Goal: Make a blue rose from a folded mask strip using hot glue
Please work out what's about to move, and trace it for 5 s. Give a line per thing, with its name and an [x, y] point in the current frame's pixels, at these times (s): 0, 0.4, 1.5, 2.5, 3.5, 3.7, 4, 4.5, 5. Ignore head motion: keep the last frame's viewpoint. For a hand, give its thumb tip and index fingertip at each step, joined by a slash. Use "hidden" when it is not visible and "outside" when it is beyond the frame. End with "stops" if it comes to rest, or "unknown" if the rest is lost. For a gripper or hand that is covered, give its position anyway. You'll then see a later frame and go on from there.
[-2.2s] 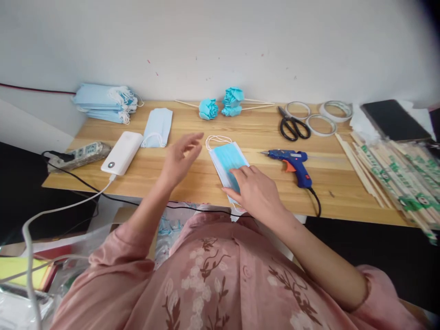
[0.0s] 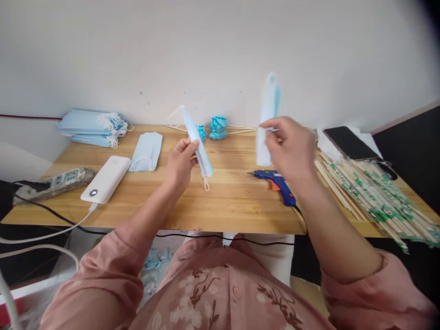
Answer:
small stack of blue face masks: [198, 144] [220, 140] [227, 119] [200, 169] [199, 167] [197, 162] [213, 142] [219, 135] [212, 152]
blue hot glue gun: [276, 182] [276, 182] [276, 182] [276, 181] [325, 198] [330, 197] stops
left hand: [202, 139]/[194, 149] [219, 136]/[217, 141] [227, 134]/[216, 117] [200, 168]/[202, 164] [199, 166]/[200, 161] [199, 160]/[199, 156] [215, 141]/[212, 137] [215, 139]/[209, 128] [215, 148]/[212, 143]
right hand: [265, 136]/[258, 127] [219, 141]/[218, 140] [235, 125]/[238, 103] [286, 203]/[286, 195] [320, 209]/[343, 191] [334, 199]/[352, 186] [254, 151]/[238, 144] [216, 140]/[216, 129] [213, 151]/[210, 147]

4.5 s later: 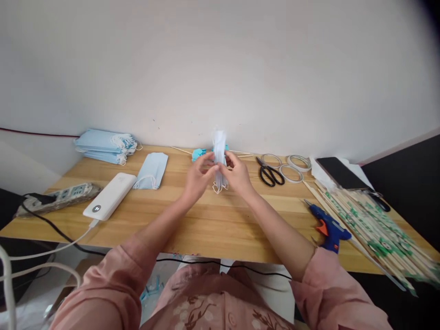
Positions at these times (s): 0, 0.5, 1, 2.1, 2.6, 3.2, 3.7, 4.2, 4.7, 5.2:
small stack of blue face masks: [220, 160] [212, 174] [212, 174] [209, 176] [209, 166] [242, 187] [238, 188] stops
small stack of pale blue face masks: [151, 171] [151, 171] [151, 171] [151, 171] [151, 171] [155, 162] [183, 168] [207, 183] [205, 186] [207, 188]
left hand: [217, 165]/[212, 154] [217, 172]/[213, 167] [212, 171]/[209, 164] [208, 168]/[207, 166] [213, 169]/[209, 165] [167, 170]/[165, 167] [181, 168]/[181, 157] [208, 181]/[202, 186] [207, 181]/[202, 188] [200, 184]/[195, 187]
right hand: [218, 165]/[217, 155] [214, 174]/[211, 170] [256, 154]/[257, 145] [245, 161]/[243, 150] [215, 180]/[211, 168] [246, 180]/[242, 177] [222, 174]/[215, 169] [206, 186]/[208, 184] [207, 186]/[206, 188] [216, 180]/[216, 183]

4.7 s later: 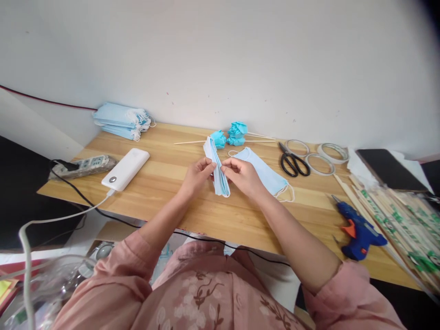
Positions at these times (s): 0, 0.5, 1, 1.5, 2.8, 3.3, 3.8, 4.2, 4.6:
small stack of pale blue face masks: [217, 168] [220, 170] [215, 168] [218, 169] [263, 138] [279, 130] [296, 122] [258, 172] [294, 189]
bright blue face masks: hidden hidden hidden hidden [120, 77] [116, 104] [119, 107] stops
left hand: [221, 163]/[214, 169] [213, 165]/[207, 168] [215, 161]/[206, 166] [220, 160]/[213, 171] [126, 87]/[119, 88] [118, 86]/[120, 87] unknown
right hand: [220, 168]/[219, 170] [230, 162]/[230, 166] [248, 157]/[238, 154] [221, 168]/[225, 179] [280, 140]/[281, 143] [296, 136]/[296, 140] [315, 130]/[316, 138] [274, 173]/[271, 176] [289, 197]/[285, 194]

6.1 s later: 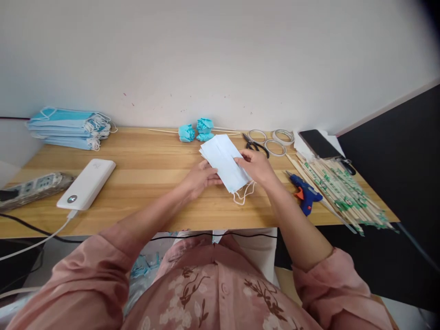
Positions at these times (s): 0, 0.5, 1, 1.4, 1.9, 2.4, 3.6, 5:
small stack of blue face masks: hidden [226, 163] [205, 163] [206, 163] [199, 168] [153, 167] stops
single blue face mask: hidden hidden hidden hidden [216, 164] [301, 141] [200, 160] [211, 190]
left hand: [221, 169]/[221, 162] [215, 169]/[217, 161] [192, 152]/[215, 156] [193, 154]/[219, 159] [201, 170]/[203, 170] [155, 168]/[138, 150] [202, 150]/[200, 152] [214, 180]/[199, 193]
right hand: [234, 159]/[231, 160] [228, 161]/[230, 157] [209, 173]/[204, 165] [208, 172]/[208, 175] [219, 167]/[222, 169] [290, 158]/[296, 149] [230, 165]/[227, 153] [253, 172]/[251, 163]

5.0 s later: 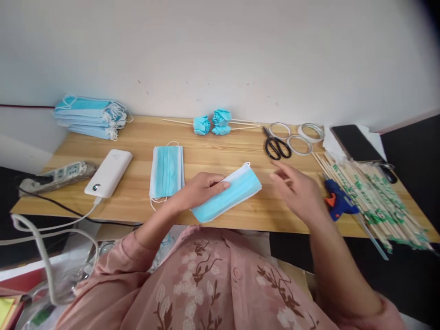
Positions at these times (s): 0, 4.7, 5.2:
small stack of blue face masks: [167, 171] [167, 171] [187, 164]
white charging cable: [21, 218] [118, 142] [110, 150]
left hand: [231, 184]/[214, 194] [179, 142]/[176, 136] [190, 146]/[192, 142]

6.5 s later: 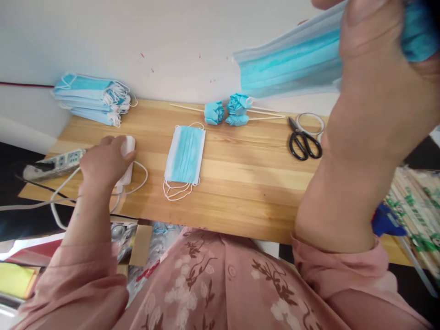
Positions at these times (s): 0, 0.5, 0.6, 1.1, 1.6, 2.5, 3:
white power bank: [125, 159] [151, 168] [151, 167] [143, 173] stops
single blue face mask: [309, 53] [332, 50] [338, 50] [370, 46] [268, 112] [251, 115] [250, 131]
left hand: [139, 149]/[126, 136] [160, 163]/[159, 149] [160, 161]/[161, 145] [200, 158]/[205, 153] [251, 84]/[256, 90] [237, 111]/[228, 122] [242, 124]/[239, 132]

